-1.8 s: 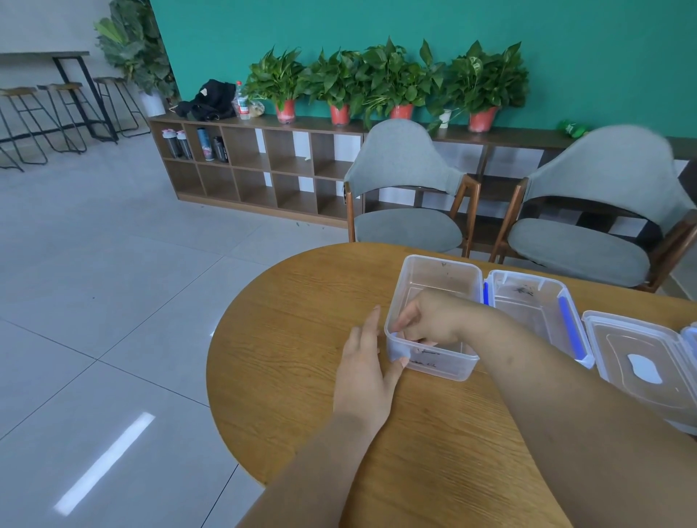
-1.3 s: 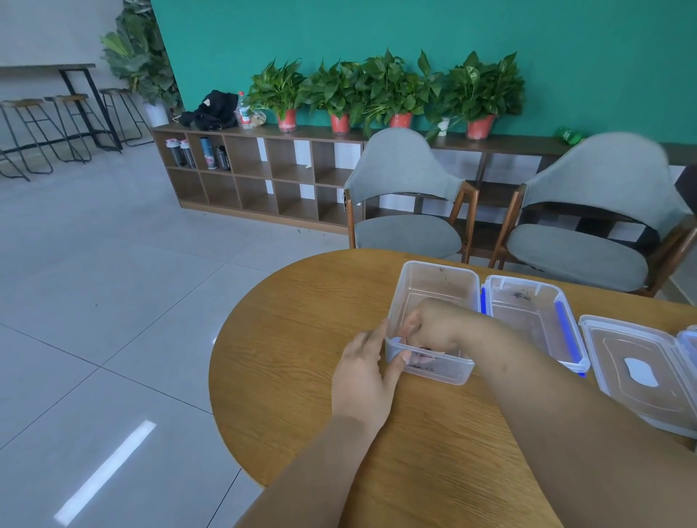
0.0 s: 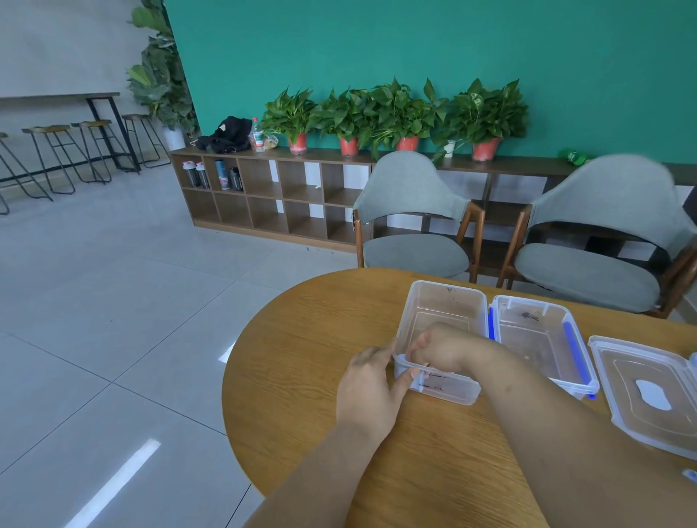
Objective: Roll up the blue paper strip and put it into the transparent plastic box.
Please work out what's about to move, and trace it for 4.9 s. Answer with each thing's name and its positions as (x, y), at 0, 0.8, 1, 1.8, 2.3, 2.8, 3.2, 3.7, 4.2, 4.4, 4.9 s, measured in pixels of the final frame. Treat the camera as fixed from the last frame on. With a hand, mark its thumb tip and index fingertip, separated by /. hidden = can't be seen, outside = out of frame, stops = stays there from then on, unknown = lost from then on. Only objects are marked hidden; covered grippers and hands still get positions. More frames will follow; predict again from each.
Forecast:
left hand: (414, 364)/(393, 331) (412, 365)/(394, 335) (412, 366)/(392, 330) (410, 367)/(390, 322) (478, 399)/(465, 346) (656, 513)/(637, 445) outside outside outside outside outside
right hand: (413, 355)/(408, 354) (411, 357)/(406, 356) (412, 357)/(407, 355) (425, 345)/(415, 347) (486, 359)/(476, 358) (655, 483)/(634, 477) outside outside outside outside outside

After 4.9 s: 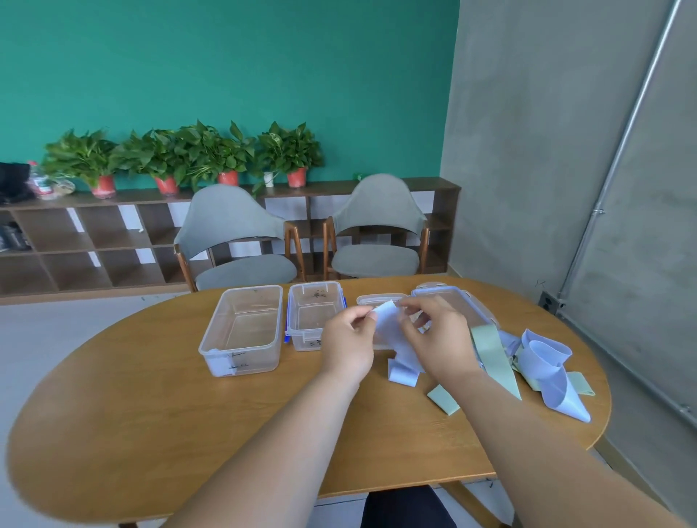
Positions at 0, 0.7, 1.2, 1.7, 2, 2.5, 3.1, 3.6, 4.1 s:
blue paper strip marked 20: (400, 344) (261, 365) (186, 382) (165, 405) (176, 404) (164, 409) (157, 410) (151, 410) (149, 408)
left hand: (370, 311)/(375, 308) (241, 325)/(248, 334) (155, 336)/(168, 339) (128, 364)/(135, 365) (120, 375)/(121, 372) (143, 396)/(156, 380) (137, 443)/(142, 415) (157, 454)/(153, 433) (148, 454)/(150, 443)
right hand: (406, 319)/(399, 306) (251, 309)/(248, 317) (169, 345)/(165, 346) (154, 364)/(149, 365) (172, 362)/(169, 348) (180, 392)/(177, 373) (194, 419)/(184, 406) (184, 445)/(172, 428) (181, 459)/(179, 458)

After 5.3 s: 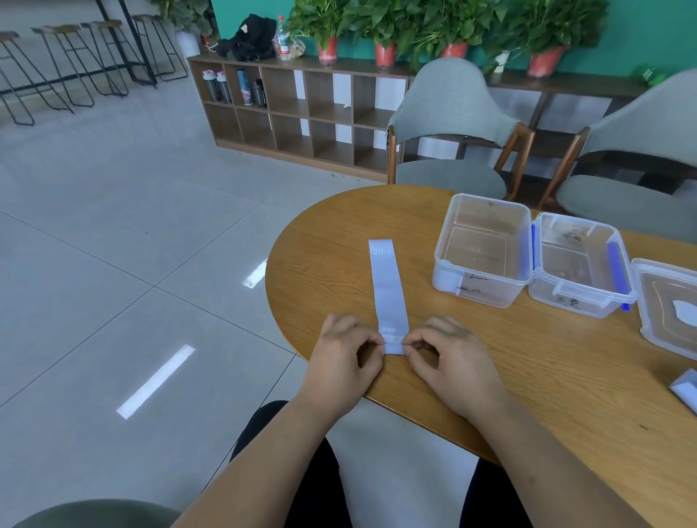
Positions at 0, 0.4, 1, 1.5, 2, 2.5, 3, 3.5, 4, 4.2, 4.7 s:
left hand: (381, 347)/(382, 343) (383, 348)/(383, 344) (384, 349)/(384, 344) (382, 349)/(384, 343) (383, 344)/(384, 339) (379, 345)/(381, 340) (378, 344)/(383, 332) (379, 332)/(381, 327) stops
right hand: (407, 350)/(405, 348) (405, 352)/(404, 348) (406, 349)/(403, 340) (405, 350)/(402, 342) (405, 348)/(402, 339) (406, 345)/(405, 337) (408, 341)/(406, 333) (405, 329)/(405, 329) (406, 332)/(407, 328) (406, 335)/(407, 328) (409, 334)/(406, 321)

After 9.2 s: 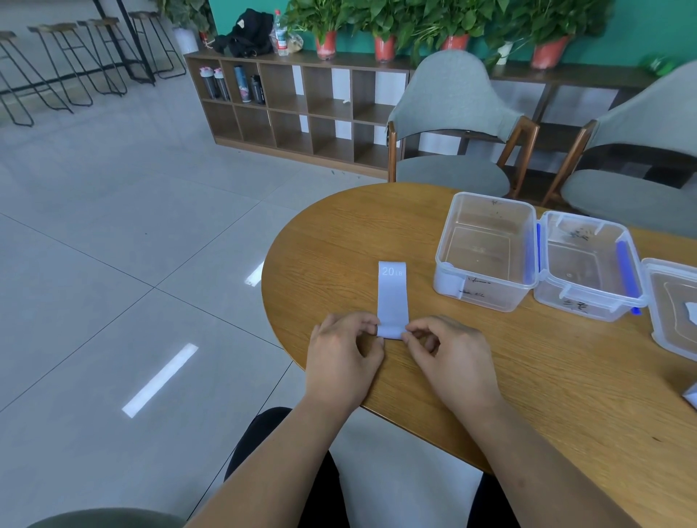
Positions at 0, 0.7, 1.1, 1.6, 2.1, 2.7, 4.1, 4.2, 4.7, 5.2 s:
blue paper strip marked 20: (392, 302) (392, 303) (391, 301) (390, 305) (394, 307) (394, 308) (394, 311) (394, 314) stops
right hand: (408, 338)/(409, 330) (409, 342)/(408, 322) (408, 335)/(407, 322) (413, 335)/(410, 324) (414, 336)/(411, 323) (414, 329)/(413, 324) (412, 335)/(411, 318) (412, 333)/(412, 315) stops

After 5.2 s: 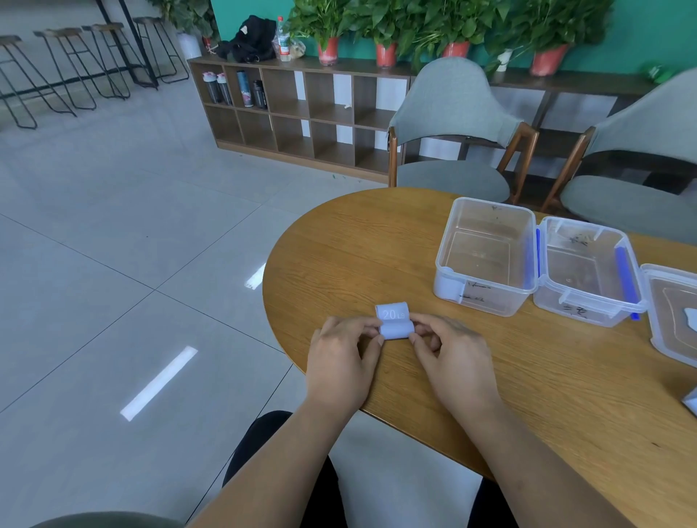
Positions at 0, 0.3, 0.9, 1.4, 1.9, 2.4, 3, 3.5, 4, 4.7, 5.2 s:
blue paper strip marked 20: (395, 322) (396, 323) (395, 324) (395, 327) (395, 328) (396, 330) (396, 332) (423, 324) (465, 288) (478, 264) (469, 287)
left hand: (380, 339)/(381, 323) (381, 337)/(382, 325) (379, 338)/(379, 323) (380, 339)/(379, 321) (380, 336)/(379, 325) (380, 338)/(381, 324) (384, 335)/(382, 316) (418, 333)/(417, 309) (464, 297)/(460, 278) (454, 285)/(461, 254) (443, 280)/(452, 267)
right hand: (414, 338)/(411, 316) (411, 340)/(409, 321) (413, 337)/(411, 320) (412, 339)/(409, 318) (409, 339)/(403, 319) (409, 335)/(408, 318) (411, 335)/(409, 317) (433, 319)/(434, 312) (473, 293)/(466, 275) (487, 255)/(481, 249) (478, 280)/(469, 273)

